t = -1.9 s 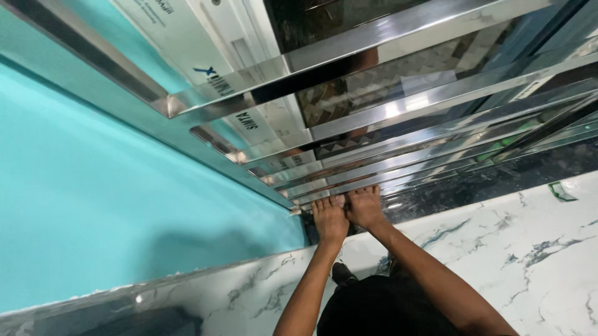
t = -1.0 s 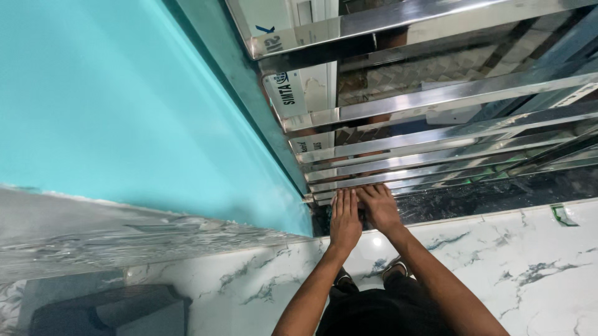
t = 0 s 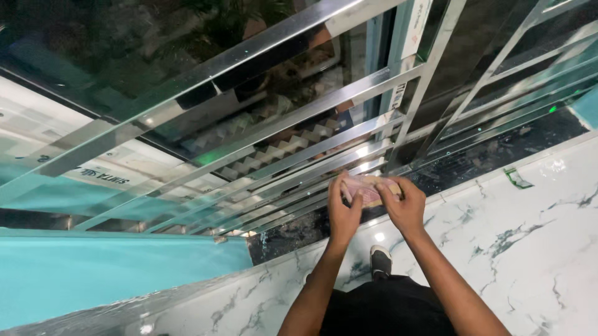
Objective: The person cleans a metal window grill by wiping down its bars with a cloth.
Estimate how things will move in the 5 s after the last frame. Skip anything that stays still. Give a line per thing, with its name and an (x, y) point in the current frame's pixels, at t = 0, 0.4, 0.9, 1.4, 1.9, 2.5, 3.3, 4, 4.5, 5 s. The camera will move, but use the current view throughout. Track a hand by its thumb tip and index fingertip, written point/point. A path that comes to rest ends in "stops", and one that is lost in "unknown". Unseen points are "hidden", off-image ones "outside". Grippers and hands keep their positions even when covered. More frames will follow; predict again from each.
pink and yellow patterned cloth: (368, 189) (359, 207) (356, 197) (340, 183) (362, 183) (319, 205) (291, 222) (238, 217) (268, 206) (297, 196)
left hand: (359, 194)/(345, 175) (333, 189)/(339, 196) (348, 208)/(350, 187) (338, 190)/(334, 168) (354, 189)/(356, 180) (291, 197)/(295, 187) (273, 228)/(267, 220) (236, 230)/(231, 213) (266, 215)/(259, 197) (295, 194)/(294, 182)
right hand: (381, 187)/(387, 181) (365, 198)/(367, 200) (366, 171)/(369, 172) (348, 198)/(347, 167) (373, 194)/(366, 170) (323, 211)/(333, 179) (313, 224)/(315, 217) (236, 226)/(240, 203) (269, 217)/(267, 199) (293, 189)/(301, 186)

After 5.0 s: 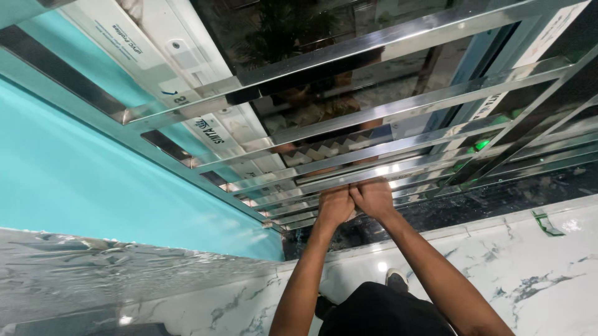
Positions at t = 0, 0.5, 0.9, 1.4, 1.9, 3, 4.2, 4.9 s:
pink and yellow patterned cloth: (358, 190) (388, 183) (428, 178) (446, 167) (371, 171) (271, 214) (294, 179) (390, 169)
left hand: (351, 189)/(350, 179) (386, 189)/(384, 176) (418, 187)/(422, 170) (450, 189)/(460, 176) (365, 178)/(365, 163) (275, 225)/(273, 214) (301, 188)/(290, 165) (371, 179)/(382, 150)
right hand: (351, 185)/(356, 183) (391, 185)/(390, 171) (434, 187)/(439, 170) (446, 190)/(459, 164) (372, 180)/(377, 156) (274, 227)/(272, 209) (301, 193)/(297, 163) (406, 176)/(393, 146)

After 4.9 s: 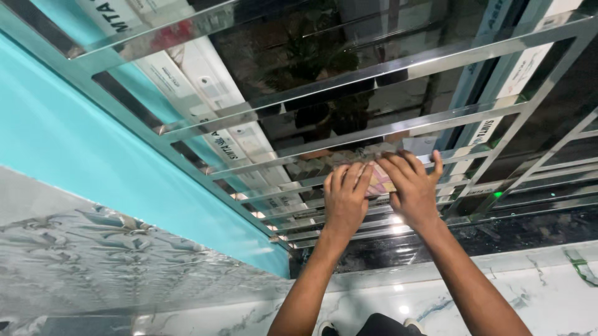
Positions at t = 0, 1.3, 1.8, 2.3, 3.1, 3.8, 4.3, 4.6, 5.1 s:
pink and yellow patterned cloth: (377, 179) (416, 132) (305, 163) (257, 169) (362, 144) (472, 116) (483, 116) (466, 54) (368, 58)
left hand: (360, 188)/(369, 161) (406, 144)/(421, 116) (305, 163)/(298, 145) (264, 166)/(253, 153) (360, 149)/(352, 121) (457, 122)/(470, 88) (468, 127)/(488, 95) (458, 72)/(472, 32) (352, 84)/(347, 43)
right hand: (393, 187)/(380, 157) (416, 133)/(427, 104) (313, 170)/(302, 133) (269, 182)/(253, 147) (370, 150)/(361, 124) (470, 115)/(475, 93) (480, 112)/(499, 96) (456, 54)/(480, 25) (369, 76)/(372, 40)

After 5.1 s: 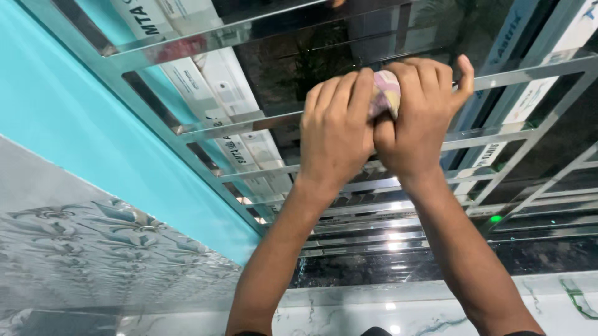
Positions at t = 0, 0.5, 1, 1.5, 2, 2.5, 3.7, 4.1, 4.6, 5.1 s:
pink and yellow patterned cloth: (383, 92) (246, 131) (241, 140) (367, 109) (467, 96) (578, 112) (459, 218) (457, 267) (454, 292) (451, 282)
left hand: (365, 115)/(364, 77) (249, 132)/(232, 112) (257, 145)/(229, 124) (348, 120)/(355, 84) (435, 104)/(459, 63) (561, 111)/outside (452, 236)/(464, 224) (433, 249)/(443, 254) (424, 271)/(435, 269) (424, 270)/(430, 264)
right hand: (383, 110)/(388, 77) (259, 137)/(246, 101) (243, 138)/(233, 115) (368, 120)/(374, 82) (466, 107)/(470, 70) (566, 106)/outside (462, 238)/(467, 219) (465, 248)/(463, 242) (468, 303)/(486, 275) (488, 284)/(474, 280)

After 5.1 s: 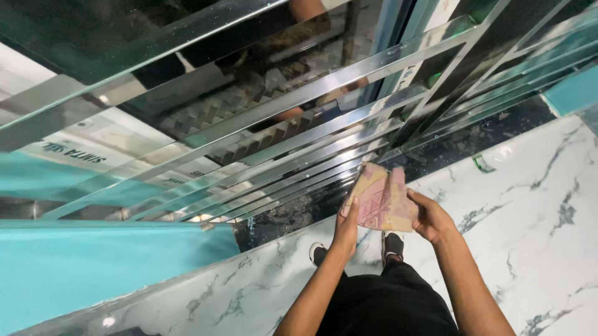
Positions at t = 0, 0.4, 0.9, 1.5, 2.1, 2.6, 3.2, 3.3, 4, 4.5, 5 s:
pink and yellow patterned cloth: (381, 200) (379, 196) (410, 166) (368, 146) (374, 159) (383, 154) (381, 168) (384, 165) (364, 155) (362, 160) (370, 141)
left hand: (356, 199)/(361, 190) (357, 195)/(357, 181) (405, 183)/(402, 171) (359, 151)/(354, 145) (370, 166)/(365, 162) (382, 168)/(377, 159) (360, 170)/(352, 153) (364, 169)/(358, 154) (369, 167)/(356, 159) (346, 167)/(346, 164) (357, 152)/(358, 150)
right hand: (410, 192)/(399, 191) (400, 201)/(395, 185) (414, 170)/(404, 159) (383, 137)/(383, 127) (377, 153)/(362, 155) (394, 150)/(379, 150) (398, 161)/(385, 161) (405, 155)/(387, 156) (369, 144)/(361, 148) (367, 147)/(359, 153) (385, 125)/(365, 129)

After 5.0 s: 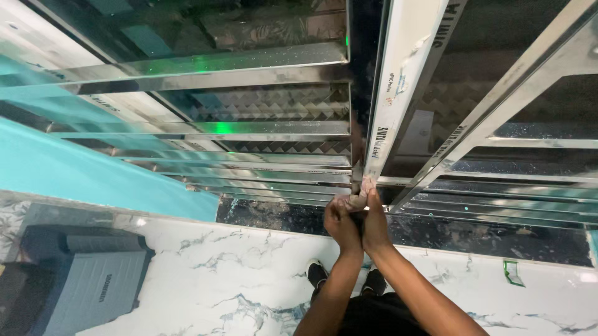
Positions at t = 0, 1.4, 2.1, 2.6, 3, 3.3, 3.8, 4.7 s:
pink and yellow patterned cloth: (357, 198) (326, 147) (104, 154) (130, 223) (140, 156) (138, 131) (186, 163) (249, 233)
left hand: (341, 202)/(344, 200) (281, 146)/(278, 134) (115, 169)/(100, 148) (127, 228)/(120, 213) (140, 171)/(123, 140) (145, 154)/(137, 133) (204, 179)/(157, 170) (238, 227)/(250, 211)
right hand: (374, 191)/(359, 184) (307, 146)/(352, 118) (78, 168)/(102, 145) (124, 244)/(174, 171) (153, 147)/(153, 138) (137, 153)/(144, 131) (192, 190)/(185, 173) (252, 246)/(271, 210)

